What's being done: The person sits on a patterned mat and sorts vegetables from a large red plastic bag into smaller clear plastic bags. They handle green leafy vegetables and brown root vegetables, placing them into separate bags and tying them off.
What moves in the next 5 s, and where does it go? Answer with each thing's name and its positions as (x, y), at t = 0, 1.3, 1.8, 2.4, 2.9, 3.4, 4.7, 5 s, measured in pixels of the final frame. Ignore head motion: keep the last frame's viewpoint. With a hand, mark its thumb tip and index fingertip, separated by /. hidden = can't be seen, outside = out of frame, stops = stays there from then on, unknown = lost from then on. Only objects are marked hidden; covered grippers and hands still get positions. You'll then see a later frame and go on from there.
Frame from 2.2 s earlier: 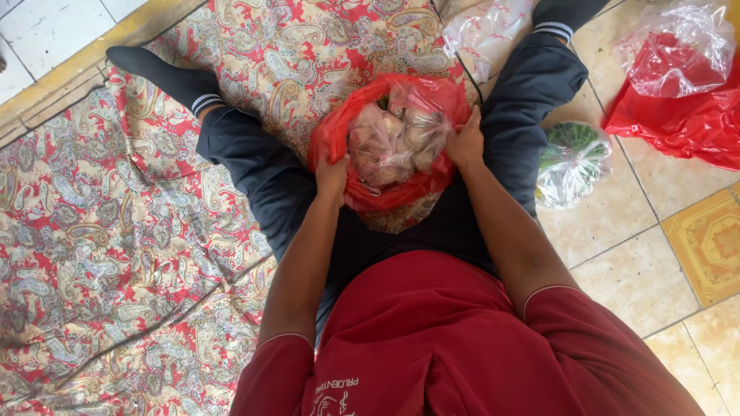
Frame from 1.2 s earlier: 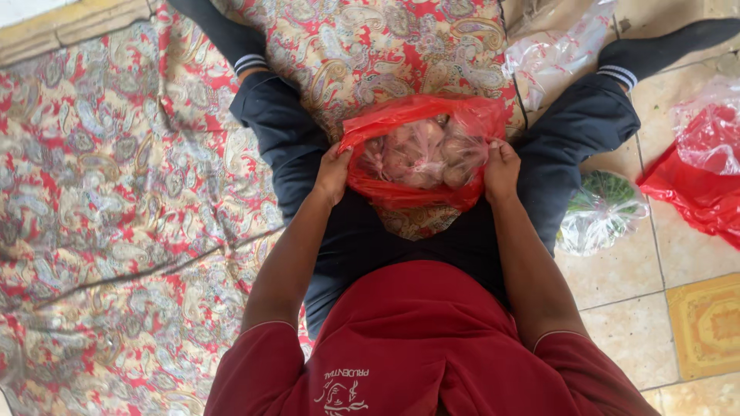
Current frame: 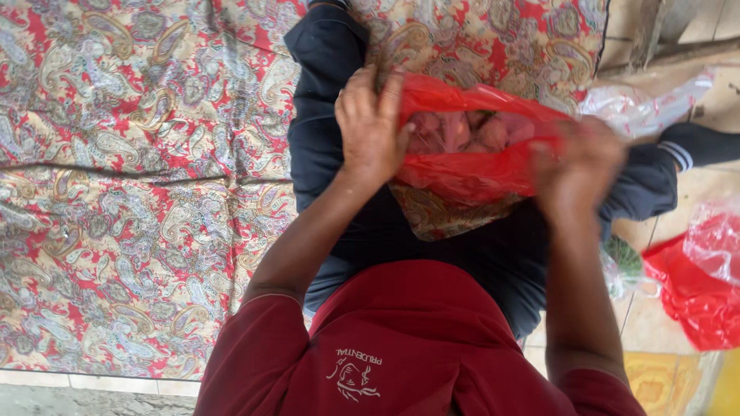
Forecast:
large red plastic bag of vegetables: (480, 141) (445, 142) (445, 142) (455, 159) (564, 89) (521, 75) stops
clear plastic bag with handles, holding vegetables: (622, 266) (633, 252) (641, 258) (646, 266) (646, 266) (646, 266) (570, 190) (449, 149)
left hand: (405, 122)/(399, 75) (354, 125)/(355, 75) (356, 87)/(353, 81) (422, 123)/(427, 124) (489, 1)/outside (426, 33)/(425, 23) (422, 144)/(429, 131) (438, 168)/(447, 146)
right hand: (528, 150)/(546, 132) (603, 249)/(635, 265) (643, 244)/(678, 256) (541, 166)/(533, 162) (731, 70)/(704, 69) (579, 171)/(609, 161) (593, 202)/(604, 198) (462, 167)/(471, 155)

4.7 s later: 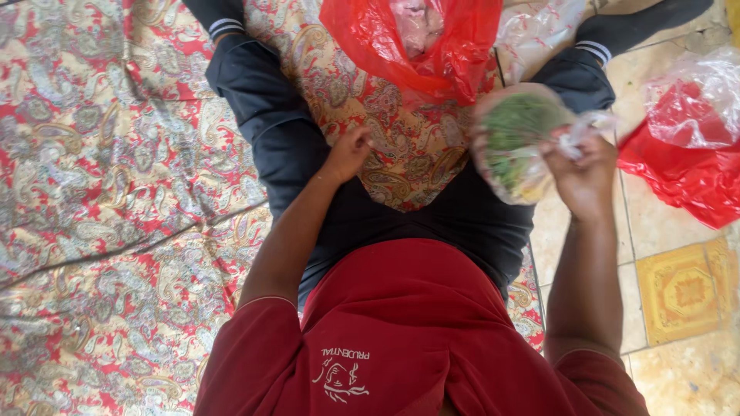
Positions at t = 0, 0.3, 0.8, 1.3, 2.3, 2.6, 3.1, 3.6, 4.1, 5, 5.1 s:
clear plastic bag with handles, holding vegetables: (524, 141) (398, 138) (391, 139) (394, 142) (391, 144) (408, 145) (409, 146) (420, 135) (427, 132) (411, 140) (411, 139)
bunch of green leafy stalks: hidden hidden hidden hidden hidden hidden hidden (410, 152) (446, 136) (519, 104) (493, 105)
left hand: (371, 142)/(374, 127) (393, 161)/(394, 137) (398, 158)/(400, 153) (399, 160)/(398, 157) (389, 173)/(393, 162) (388, 151)/(382, 151) (404, 155)/(401, 149) (383, 146)/(391, 137) (376, 126)/(377, 98) (358, 120)/(371, 101) (361, 120)/(373, 102)
right hand: (548, 147)/(557, 140) (416, 153)/(420, 138) (415, 159)/(418, 155) (412, 162)/(413, 160) (407, 184)/(401, 165) (455, 145)/(462, 152) (453, 118)/(461, 131) (481, 176)/(481, 153) (390, 162)/(389, 126) (502, 106)/(536, 90) (503, 112)/(541, 98)

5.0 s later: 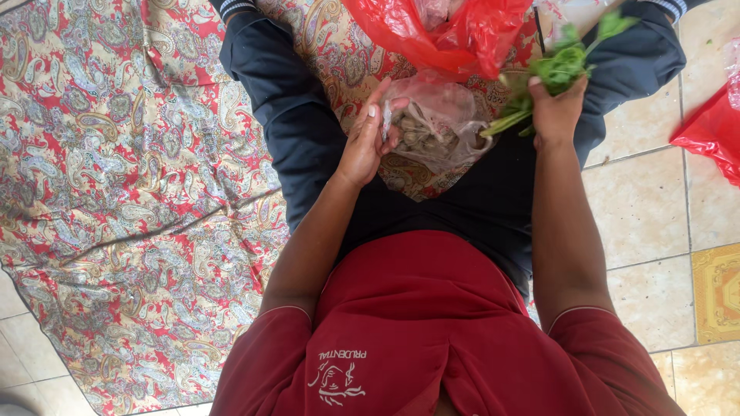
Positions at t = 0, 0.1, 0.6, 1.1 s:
clear plastic bag with handles, holding vegetables: (430, 122) (430, 121) (427, 121) (434, 106)
bunch of green leafy stalks: (555, 74) (522, 79) (510, 82) (510, 82)
left hand: (370, 105)/(386, 81) (373, 106)/(388, 83) (379, 117)/(387, 92) (408, 117)/(418, 97)
right hand: (536, 77)/(577, 55) (536, 84)/(581, 67) (456, 141)/(448, 125) (432, 141)/(426, 134)

